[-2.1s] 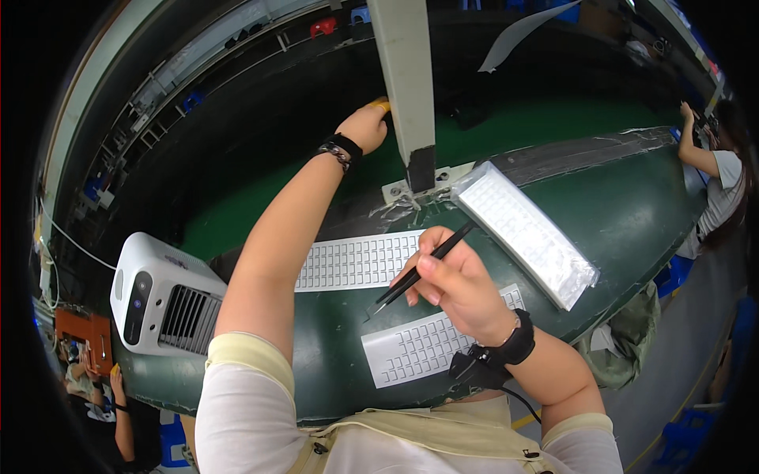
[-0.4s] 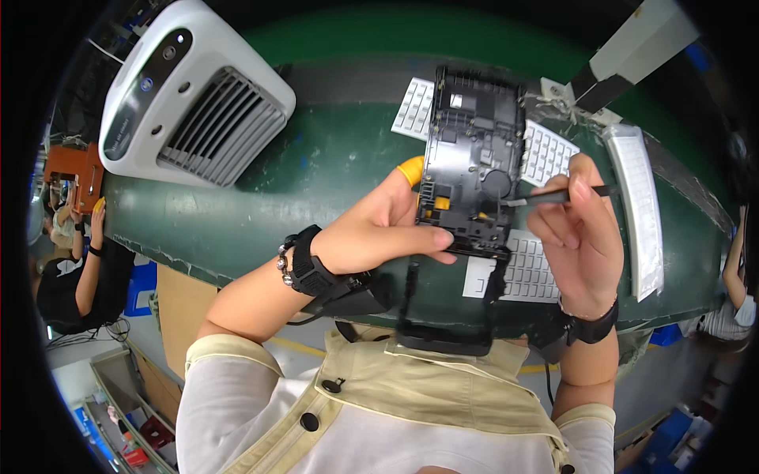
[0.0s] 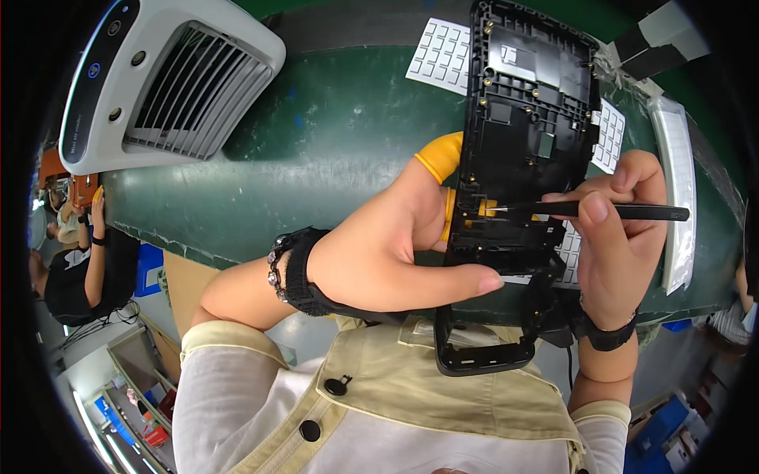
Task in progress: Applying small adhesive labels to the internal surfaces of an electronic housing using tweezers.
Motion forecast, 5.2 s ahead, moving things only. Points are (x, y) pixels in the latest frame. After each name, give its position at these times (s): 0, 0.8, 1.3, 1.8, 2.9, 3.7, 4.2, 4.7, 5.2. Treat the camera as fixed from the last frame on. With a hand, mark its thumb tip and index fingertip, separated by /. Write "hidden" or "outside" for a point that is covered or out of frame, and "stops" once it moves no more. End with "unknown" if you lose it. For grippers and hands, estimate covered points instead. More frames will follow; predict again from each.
black tweezers: (593, 210) (582, 201) (579, 198) (574, 198) (648, 207) (654, 173) (603, 254) (599, 253) (681, 182)
black plastic housing: (517, 178) (504, 180) (502, 175) (501, 171) outside outside hidden hidden hidden
right hand: (592, 193)/(612, 173) (584, 182)/(603, 165) (577, 180)/(596, 167) (570, 178)/(590, 164) (642, 198)/(664, 171) (651, 165)/(662, 144) (587, 245)/(611, 230) (583, 246)/(609, 235) (700, 181)/(687, 163)

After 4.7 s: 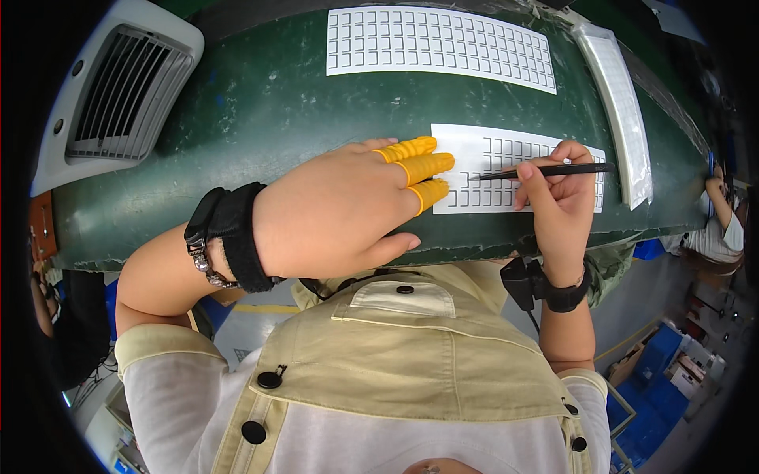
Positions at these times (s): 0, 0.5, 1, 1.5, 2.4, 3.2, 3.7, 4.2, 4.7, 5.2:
black tweezers: (546, 171) (614, 78) (589, 53) (557, 50) stops
left hand: (396, 237)/(422, 188) (390, 103)/(416, 48) (258, 9)/(308, 2) (265, 15)/(311, 6) (269, 17)/(312, 7) (251, 10)/(297, 4) (247, 11)/(272, 23) (248, 13)/(272, 28) (247, 18)/(277, 26) (237, 22)/(268, 23)
right hand: (526, 165)/(552, 152) (634, 72)/(617, 60) (593, 43)/(581, 41) (565, 42)/(555, 44) stops

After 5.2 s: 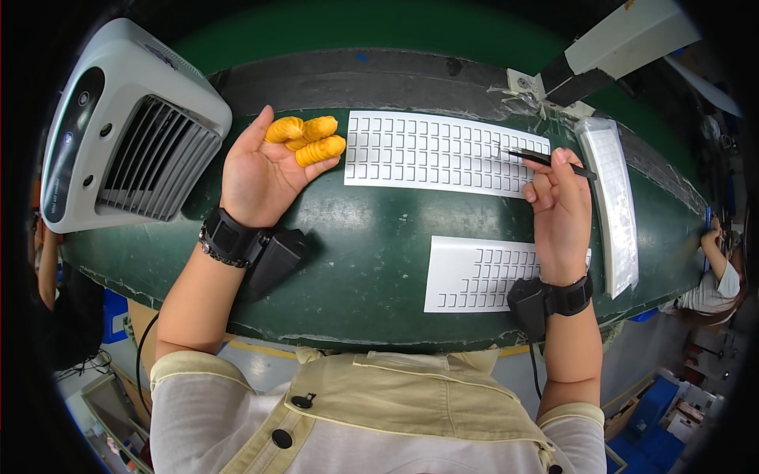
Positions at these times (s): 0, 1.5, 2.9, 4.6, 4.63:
black tweezers: (554, 162) (548, 162) (538, 173) (573, 224) (571, 222)
black plastic housing: hidden hidden outside (432, 175) (432, 179)
left hand: (266, 108)/(295, 126) (268, 106)/(297, 128) outside (384, 242)/(405, 165) (393, 254)/(408, 169)
right hand: (560, 152)/(552, 154) (557, 154)/(552, 155) (528, 172)/(535, 162) (573, 226)/(581, 207) (573, 221)/(583, 205)

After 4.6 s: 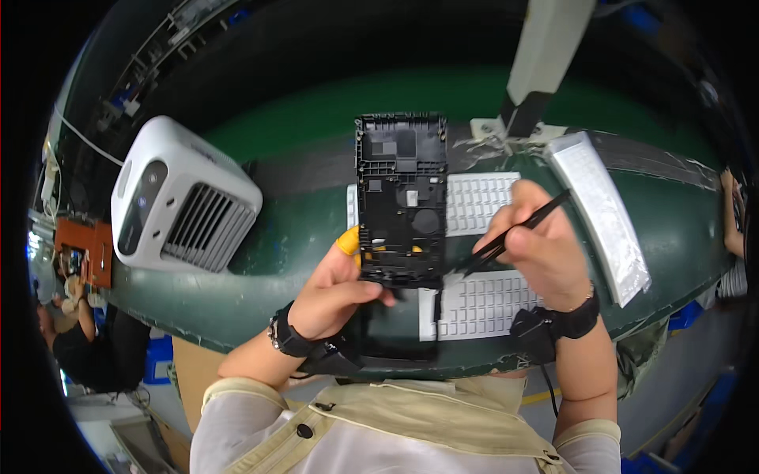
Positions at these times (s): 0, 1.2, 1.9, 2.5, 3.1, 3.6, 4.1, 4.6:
black tweezers: (510, 236) (467, 266) (463, 266) (461, 267) (465, 266) (462, 266) (458, 260) (486, 250)
black plastic housing: (401, 228) (412, 271) (412, 272) (410, 274) (411, 274) (408, 274) (411, 273) (403, 272)
left hand: (374, 286)/(385, 223) (399, 333)/(392, 224) (397, 336)/(392, 225) (397, 336)/(393, 224) (397, 335)/(392, 224) (395, 328)/(392, 224) (390, 295)/(386, 229) (395, 305)/(397, 219)
right hand: (507, 234)/(523, 219) (458, 256)/(478, 243) (456, 256)/(477, 245) (452, 256)/(476, 245) (454, 258)/(478, 249) (451, 255)/(474, 249) (452, 249)/(469, 239) (491, 241)/(500, 205)

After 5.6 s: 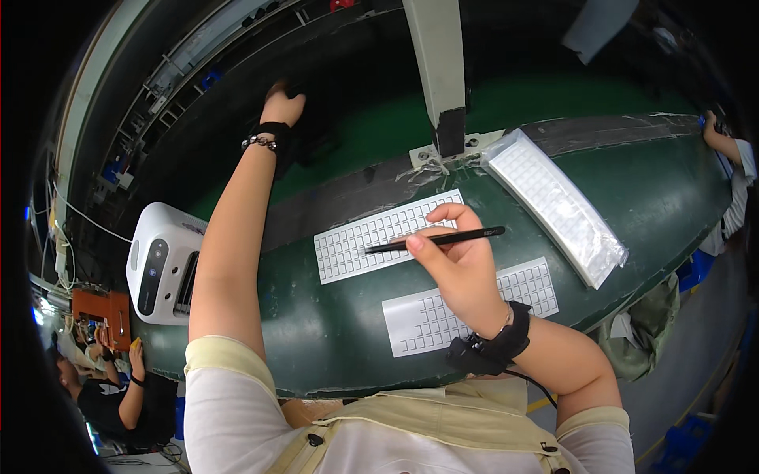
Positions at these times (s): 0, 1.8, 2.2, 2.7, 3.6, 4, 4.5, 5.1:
black tweezers: (435, 241) (477, 269) (475, 273) (447, 272) (381, 296) stops
black plastic housing: (314, 136) (369, 309) (370, 314) (381, 322) (393, 313) stops
left hand: (302, 95)/(289, 85) (336, 309)/(365, 312) (340, 313)/(364, 312) (337, 334)/(345, 287) (352, 370)/(336, 284) (351, 369)/(337, 286) unknown
right hand: (413, 243)/(430, 220) (464, 270)/(478, 261) (463, 273)/(478, 265) (444, 262)/(446, 246) (372, 288)/(385, 273) (371, 288)/(384, 274) (371, 287)/(385, 275) (370, 287)/(390, 276)

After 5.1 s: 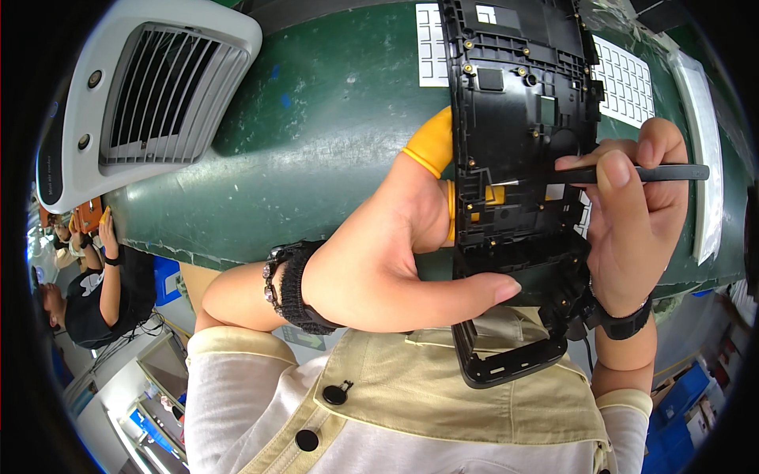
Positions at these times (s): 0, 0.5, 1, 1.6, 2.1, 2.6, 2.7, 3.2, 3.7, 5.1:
black tweezers: (607, 174) (604, 175) (603, 176) (602, 177) (594, 177) (614, 159) (642, 176) (717, 142) (721, 170) (656, 196)
black plastic housing: (519, 172) (518, 172) (517, 172) (515, 172) (512, 174) (500, 165) (495, 167) (505, 84) hidden hidden
right hand: (613, 148)/(636, 145) (607, 146)/(631, 143) (602, 145)/(629, 146) (599, 146)/(625, 147) (589, 155)/(617, 150) (628, 153)/(652, 144) (648, 170)/(670, 161) (714, 135)/(723, 137) (722, 167)/(721, 140) (648, 187)/(662, 181)

